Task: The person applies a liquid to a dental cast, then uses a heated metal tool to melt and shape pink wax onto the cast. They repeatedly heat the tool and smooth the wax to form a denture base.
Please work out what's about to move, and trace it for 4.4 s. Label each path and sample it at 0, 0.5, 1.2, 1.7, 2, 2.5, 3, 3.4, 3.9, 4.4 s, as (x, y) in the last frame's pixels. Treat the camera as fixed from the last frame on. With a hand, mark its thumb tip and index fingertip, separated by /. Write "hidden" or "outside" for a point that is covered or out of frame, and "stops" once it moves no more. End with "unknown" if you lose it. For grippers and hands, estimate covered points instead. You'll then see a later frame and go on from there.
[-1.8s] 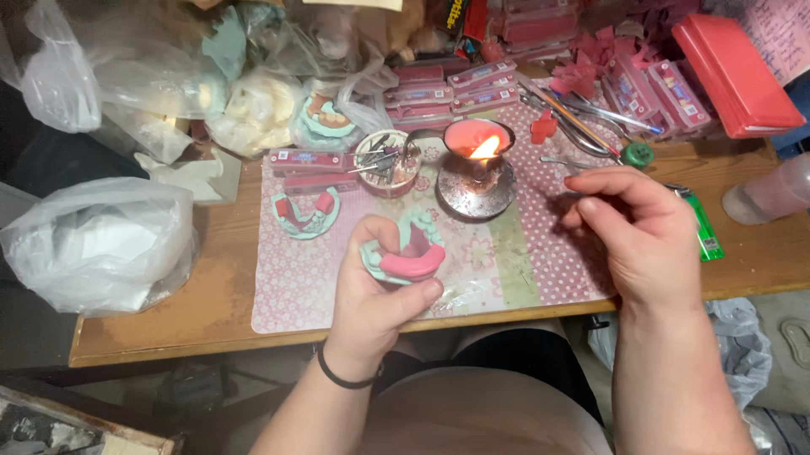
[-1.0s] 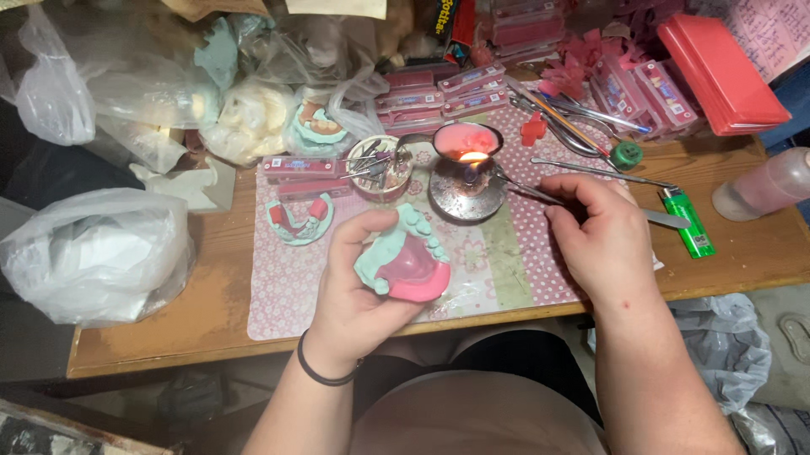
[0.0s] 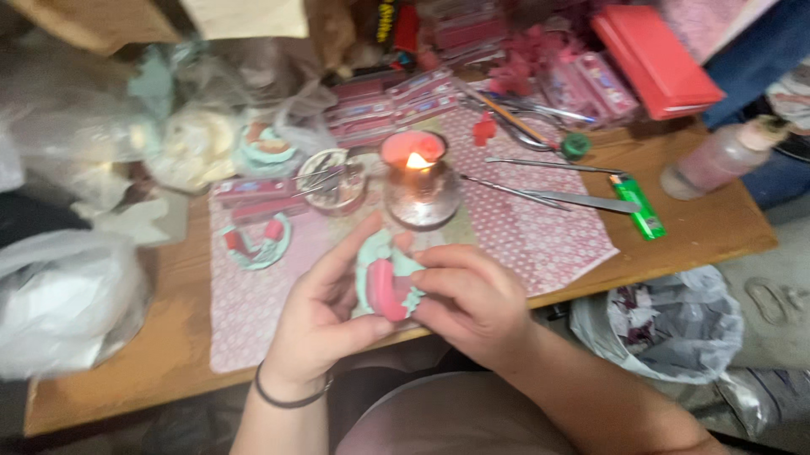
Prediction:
green dental cast with pink wax rim: (387, 281) (375, 262) (374, 260) (378, 270) (381, 277) (383, 279) (381, 279) (380, 276) stops
flat-handled steel scalpel: (582, 200) (557, 201) (525, 203) (392, 247) (388, 253) (390, 257) (390, 259) (391, 258) (393, 263) (398, 268)
left hand: (394, 327)/(374, 221) (389, 303)/(360, 213) (383, 295)/(358, 217) (388, 300)/(376, 233) (382, 308)/(379, 242) (382, 307)/(382, 243) (386, 310)/(382, 241) (386, 308)/(381, 241) stops
right hand: (410, 302)/(417, 279) (534, 207)/(537, 193) (539, 213)/(520, 192) (414, 284)/(433, 261) (408, 309)/(452, 261) (409, 316)/(460, 272) (406, 306)/(460, 268) (406, 309)/(456, 263) (408, 306)/(458, 268) (409, 298)/(456, 267)

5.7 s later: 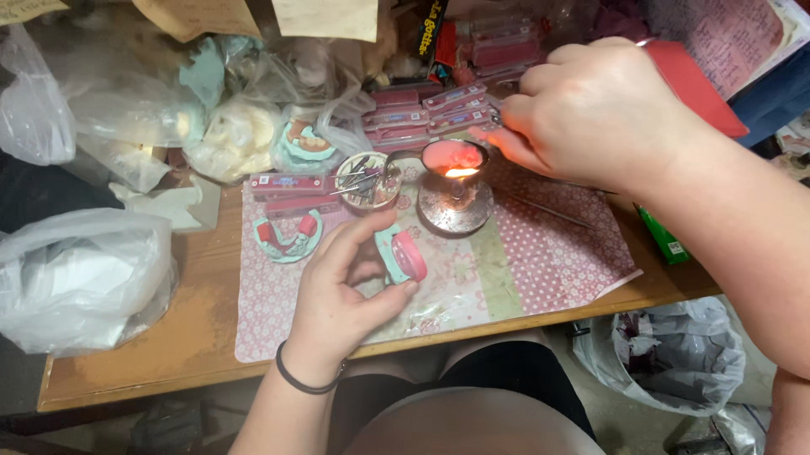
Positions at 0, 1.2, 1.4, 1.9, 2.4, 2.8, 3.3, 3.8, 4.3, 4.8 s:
green dental cast with pink wax rim: (400, 254) (411, 268) (413, 267) (413, 266) (410, 263) (408, 260) (406, 256) (382, 243) (367, 234) (371, 239)
flat-handled steel scalpel: (496, 116) (440, 255) (439, 257) (440, 260) (443, 264) (442, 264) (439, 266) (424, 298) (410, 325) (512, 129)
left hand: (412, 284)/(392, 221) (420, 298)/(413, 243) (420, 299)/(413, 243) (419, 300)/(412, 243) (418, 296)/(408, 238) (414, 293)/(404, 236) (411, 288)/(399, 231) (388, 264)/(369, 211) (370, 251)/(350, 202) (375, 258)/(357, 206)
right hand: (478, 132)/(539, 125) (434, 307)/(483, 269) (434, 304)/(486, 272) (436, 298)/(485, 273) (434, 293)/(484, 273) (433, 289)/(485, 270) (428, 285)/(482, 270) (485, 213)/(500, 215) (434, 316)/(438, 314) (516, 147)/(511, 126)

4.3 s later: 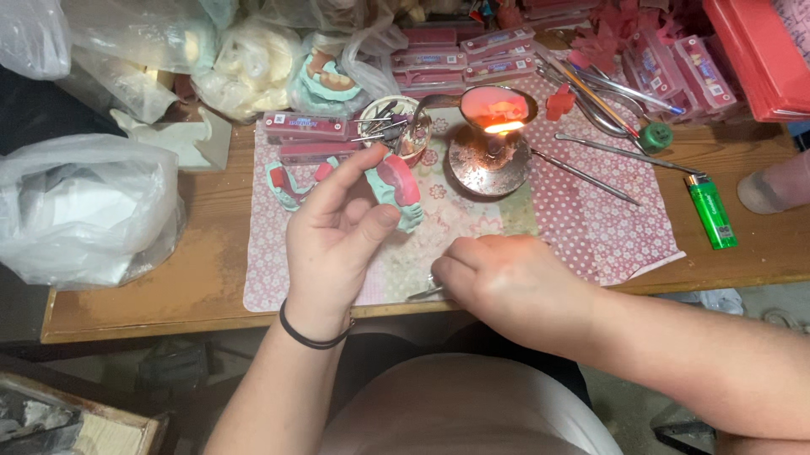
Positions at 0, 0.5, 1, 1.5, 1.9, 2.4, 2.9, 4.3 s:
green dental cast with pink wax rim: (395, 190) (399, 195) (403, 198) (399, 197) (401, 197) (405, 202) (419, 217) (447, 241)
flat-handled steel scalpel: (430, 292) (576, 79) (573, 51) (557, 128) (547, 180) (621, 170) (593, 196) hidden
round metal alcohol burner: (487, 162) (487, 162) (487, 162) (491, 163) (497, 182) stops
left hand: (398, 209)/(379, 152) (404, 216)/(386, 157) (406, 215)/(389, 157) (395, 217)/(376, 163) (401, 216)/(380, 159) (405, 223)/(396, 161) (422, 265)/(417, 181) (451, 291)/(445, 206)
right hand: (456, 284)/(462, 282) (578, 101)/(575, 75) (541, 76)/(536, 75) (499, 222)/(558, 182) (503, 226)/(566, 196) (628, 185)/(629, 203) (600, 210)/(583, 206) (485, 271)/(541, 249)

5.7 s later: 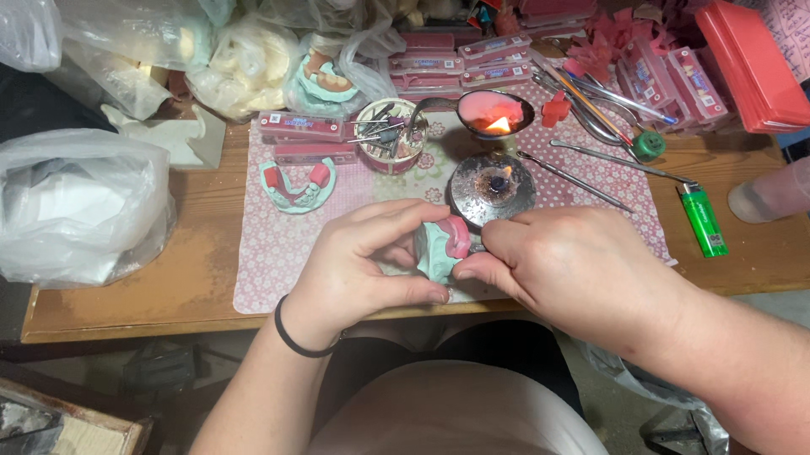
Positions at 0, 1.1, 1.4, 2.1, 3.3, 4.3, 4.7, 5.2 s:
green dental cast with pink wax rim: (442, 246) (430, 232) (425, 233) (415, 225) (432, 292) stops
flat-handled steel scalpel: (477, 245) (535, 110) (551, 71) hidden (611, 227) stops
left hand: (444, 297)/(444, 216) (440, 279)/(428, 197) (437, 276)/(424, 196) (425, 273)/(409, 184) (421, 335)/(450, 197) (423, 331)/(454, 203) stops
right hand: (463, 273)/(515, 261) (566, 121)/(613, 151) (513, 105)/(600, 113) (597, 220)/(589, 208) (435, 278)/(423, 266) (436, 288)/(427, 279) (435, 288)/(427, 284) (440, 276)/(431, 271)

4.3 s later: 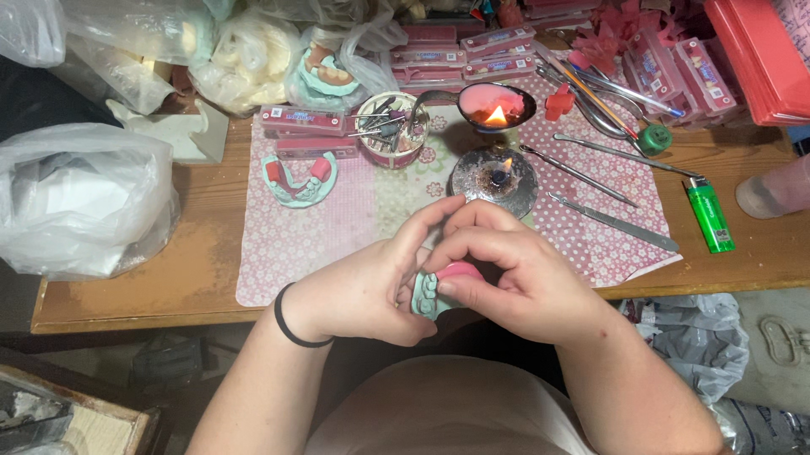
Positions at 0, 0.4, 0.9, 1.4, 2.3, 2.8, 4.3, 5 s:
green dental cast with pink wax rim: (438, 287) (437, 287) (435, 287) (431, 289) (436, 289) (438, 271) stops
left hand: (426, 327)/(459, 199) (425, 326)/(463, 201) (427, 325)/(462, 202) (430, 327)/(464, 204) (434, 327)/(463, 204) (440, 318)/(460, 195) stops
right hand: (440, 284)/(431, 275) (439, 284)/(431, 280) (444, 273)/(435, 267) (441, 270)/(434, 277) (447, 271)/(427, 264) (449, 266)/(443, 222) (454, 256)/(470, 245) (450, 254)/(456, 240)

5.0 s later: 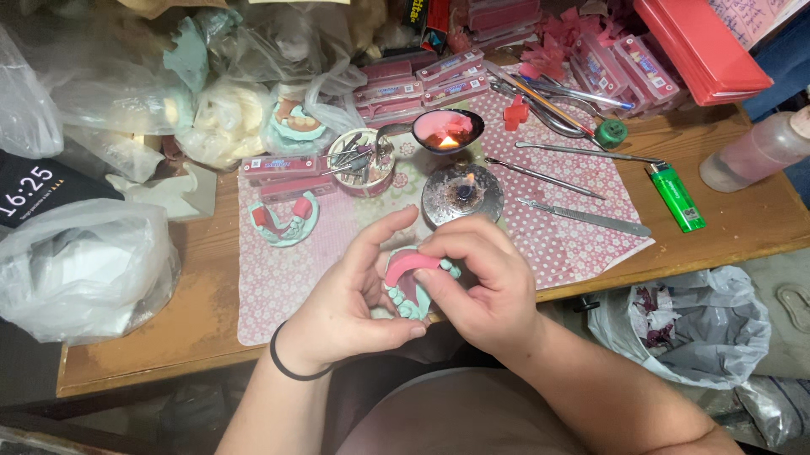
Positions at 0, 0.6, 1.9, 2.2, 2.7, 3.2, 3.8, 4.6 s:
green dental cast with pink wax rim: (416, 281) (397, 238) (372, 226) (368, 222) (376, 219) (392, 224) (399, 231) (395, 233)
thin steel wax spatula: (545, 178) (539, 177) (553, 192) (545, 201) (572, 158) (542, 146) (507, 222) (501, 222)
left hand: (425, 331)/(413, 214) (404, 283)/(384, 194) (390, 264)/(353, 188) (390, 260)/(350, 181) (395, 263)/(356, 179) (404, 263)/(372, 183) (404, 272)/(383, 189) (402, 271)/(379, 188)
right hand: (420, 266)/(424, 253) (556, 185)/(561, 174) (565, 189)/(531, 180) (538, 198)/(517, 174) (571, 157)/(562, 146) (554, 145)/(545, 138) (518, 229)/(503, 219) (523, 230)/(508, 217)

